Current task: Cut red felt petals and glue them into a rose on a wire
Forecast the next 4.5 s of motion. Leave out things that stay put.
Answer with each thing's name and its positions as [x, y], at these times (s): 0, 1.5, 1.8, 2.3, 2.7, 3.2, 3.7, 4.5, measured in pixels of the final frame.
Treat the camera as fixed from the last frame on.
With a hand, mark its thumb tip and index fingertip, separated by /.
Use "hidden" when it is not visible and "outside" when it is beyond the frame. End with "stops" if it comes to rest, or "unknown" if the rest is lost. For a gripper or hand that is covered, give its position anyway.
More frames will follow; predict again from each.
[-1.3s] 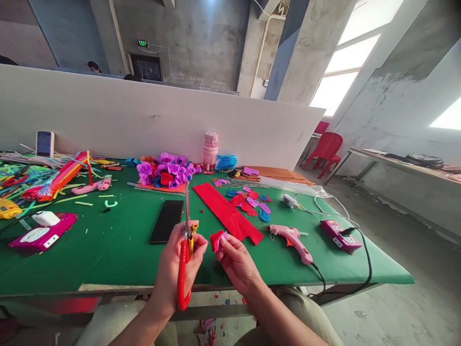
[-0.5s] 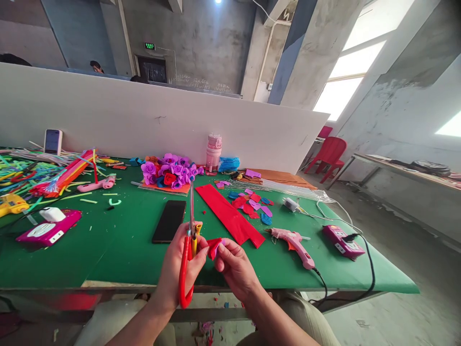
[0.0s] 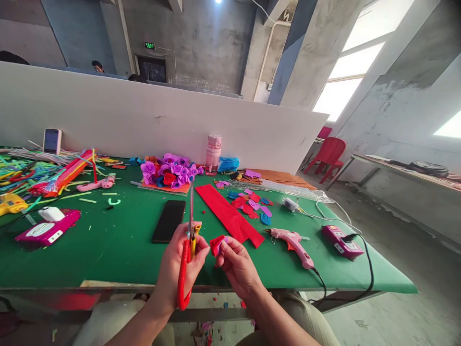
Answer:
scissors with red and yellow handles: [191, 236] [207, 268] [207, 268] [207, 269] [211, 270] [213, 270] stops
small red felt petal piece: [217, 245] [244, 230] [243, 230] [244, 231] [242, 235] [241, 237] stops
red felt petal with purple template: [220, 246] hidden hidden hidden [245, 231] stops
left hand: [208, 245]/[199, 228] [210, 286]/[211, 294] [208, 285]/[212, 289] [212, 286]/[215, 287] [215, 286]/[218, 296] [221, 284]/[217, 307] [222, 289]/[223, 279] [225, 282]/[218, 312]
right hand: [222, 242]/[221, 247] [250, 227]/[247, 231] [250, 226]/[248, 233] [248, 228]/[246, 233] [246, 230]/[244, 235] [245, 232]/[243, 239] stops

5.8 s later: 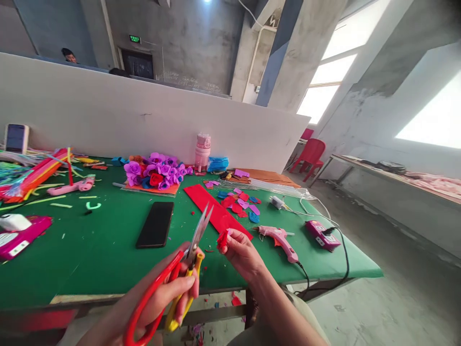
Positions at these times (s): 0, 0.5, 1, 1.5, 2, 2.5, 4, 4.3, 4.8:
scissors with red and yellow handles: [192, 255] [193, 265] [194, 274] [194, 275] [194, 274] stops
small red felt petal piece: [223, 240] [232, 233] stops
right hand: [226, 236]/[224, 239] [237, 230]/[234, 233] [237, 230]/[234, 233] [238, 231]/[235, 232] [238, 230]/[236, 232] [236, 232]/[233, 232] [237, 230]/[235, 229] stops

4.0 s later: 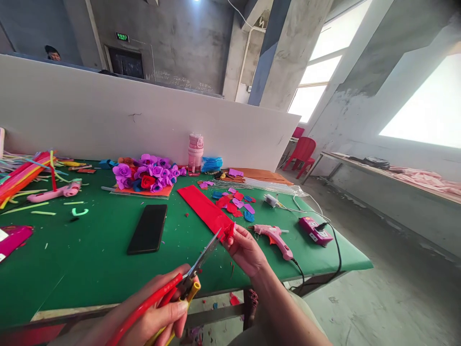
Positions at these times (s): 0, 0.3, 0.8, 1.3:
scissors with red and yellow handles: [188, 278] [188, 277] [188, 277] [201, 258]
small red felt petal piece: [227, 232] [227, 232] [226, 232] [233, 212]
left hand: [191, 297]/[197, 292] [191, 297]/[196, 283] [192, 297]/[196, 292] [208, 275]/[212, 267]
right hand: [232, 231]/[230, 230] [231, 231]/[229, 232] [231, 232]/[231, 230] [239, 220]/[239, 220]

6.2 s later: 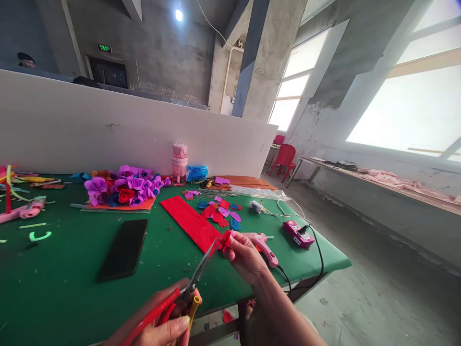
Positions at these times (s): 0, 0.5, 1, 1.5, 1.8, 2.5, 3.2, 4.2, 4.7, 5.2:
scissors with red and yellow handles: hidden hidden hidden [168, 257] [172, 257] [178, 256] [192, 295] [188, 307] [202, 325] outside
small red felt petal piece: [225, 240] [225, 240] [224, 243] [189, 268] [190, 270] [199, 272] [221, 325] [225, 318] [241, 289] [265, 273]
red felt petal with purple template: hidden hidden hidden [191, 266] [194, 269] [210, 267] [247, 293] stops
right hand: [229, 238]/[228, 243] [229, 238]/[228, 242] [226, 240]/[224, 245] [194, 264]/[193, 266] [191, 265]/[197, 262] [212, 262]/[210, 265] [240, 266]/[240, 262] [230, 323]/[226, 316] [245, 288]/[245, 286] [265, 272]/[267, 268]

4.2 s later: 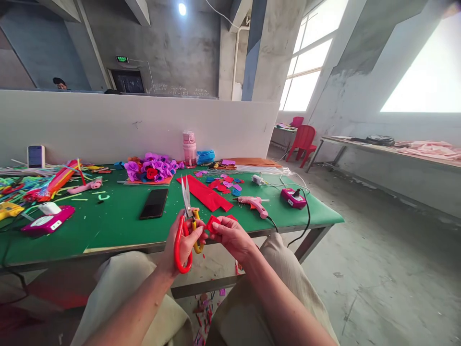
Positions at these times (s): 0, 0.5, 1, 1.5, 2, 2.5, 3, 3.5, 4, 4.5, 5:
scissors with red and yellow handles: [189, 215] [196, 221] [218, 242] [216, 240] stops
small red felt petal piece: [212, 225] [225, 215] [246, 209] [243, 209] [244, 209] [244, 210] [243, 210] [243, 210] [242, 211] [241, 211] [238, 213]
left hand: [206, 225]/[199, 213] [205, 235]/[207, 219] [216, 260]/[229, 250] [215, 258]/[228, 246] [216, 258]/[229, 247] [216, 258]/[229, 247] stops
right hand: [214, 225]/[214, 226] [227, 213]/[229, 214] [246, 208]/[247, 207] [244, 209]/[246, 209] [244, 209]/[246, 210] [244, 209]/[247, 210] [244, 208]/[248, 210] [245, 208]/[248, 210] [244, 209]/[248, 210] [243, 209]/[246, 211] [240, 212]/[241, 214]

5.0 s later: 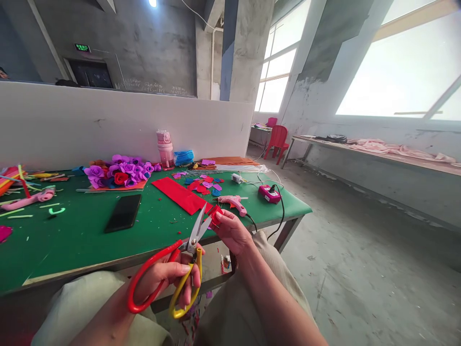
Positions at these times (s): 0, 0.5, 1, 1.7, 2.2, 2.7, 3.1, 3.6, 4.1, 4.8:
left hand: [190, 266]/[204, 250] [195, 266]/[202, 249] [187, 268]/[200, 254] [186, 267]/[198, 255] [187, 270]/[200, 260] [187, 271]/[202, 258] [187, 270]/[201, 258] [186, 270]/[201, 258] [187, 267]/[200, 254] [189, 271]/[202, 259]
right hand: [217, 214]/[219, 217] [215, 218]/[216, 220] [226, 210]/[226, 211] [223, 213]/[225, 215] [223, 214]/[224, 216] [224, 213]/[227, 216] [224, 213]/[226, 215] [222, 216]/[223, 217] [223, 215]/[225, 218] [225, 213]/[229, 217]

